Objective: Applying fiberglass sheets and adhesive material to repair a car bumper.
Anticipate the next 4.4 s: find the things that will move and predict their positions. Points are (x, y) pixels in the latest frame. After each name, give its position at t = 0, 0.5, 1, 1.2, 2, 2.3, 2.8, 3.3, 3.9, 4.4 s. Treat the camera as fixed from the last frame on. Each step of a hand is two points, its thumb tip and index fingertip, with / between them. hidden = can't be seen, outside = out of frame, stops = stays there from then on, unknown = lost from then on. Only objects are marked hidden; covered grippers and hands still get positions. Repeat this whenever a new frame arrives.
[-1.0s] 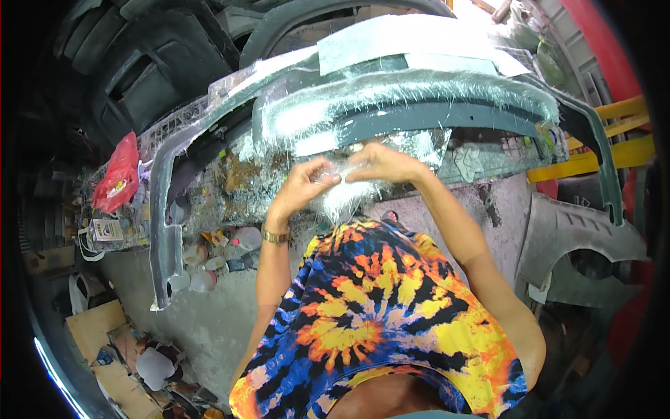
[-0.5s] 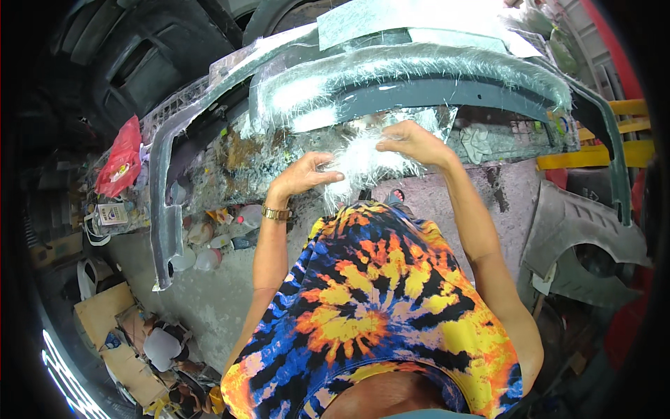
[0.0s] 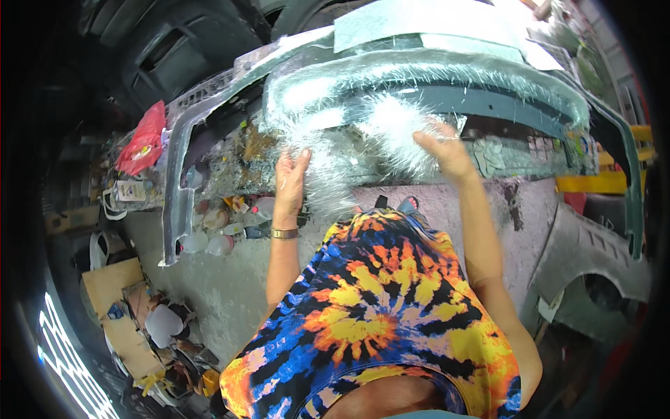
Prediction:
white fluffy clump of fiberglass strands: (389, 134) (305, 192) (278, 204) (314, 200) (333, 218) (320, 195) (320, 180) (332, 190) (331, 192) (328, 181)
left hand: (311, 151)/(306, 138) (303, 189)/(292, 180) (262, 197)/(263, 193) (282, 199)/(291, 191) (283, 197)/(288, 191) (302, 185)/(319, 174) (308, 181)/(317, 172) (311, 179)/(321, 171) (318, 180)/(324, 171) (313, 165)/(322, 156)
right hand: (413, 140)/(407, 128) (341, 205)/(345, 196) (350, 209)/(352, 208) (328, 203)/(332, 201) (340, 225)/(354, 222) (331, 199)/(341, 193) (334, 187)/(344, 186) (340, 200)/(350, 204) (336, 191)/(345, 185) (336, 197)/(348, 196)

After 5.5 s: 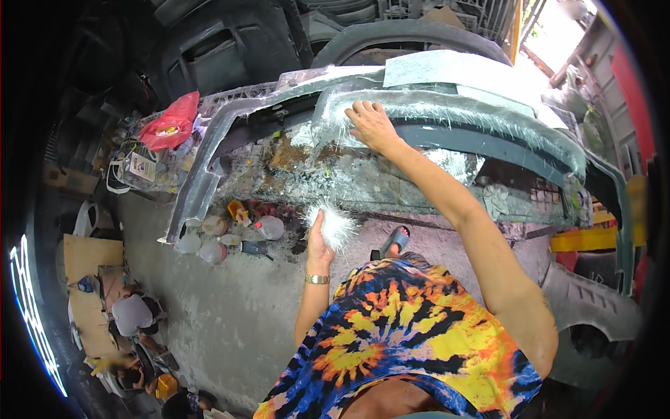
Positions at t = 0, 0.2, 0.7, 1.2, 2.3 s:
white fluffy clump of fiberglass strands: (334, 225) (332, 224) (330, 196) (324, 179) (311, 179)
thin piece of fiberglass mat: (343, 113) (342, 110) (359, 127) hidden hidden
left hand: (319, 211)/(329, 207) (318, 208)/(327, 204) (307, 182)/(329, 176) (307, 164)/(316, 165) (300, 166)/(312, 163)
right hand: (353, 129)/(351, 113) (352, 117)/(354, 113) (381, 114)/(382, 122) (341, 182)/(350, 185) (319, 183)/(329, 186)

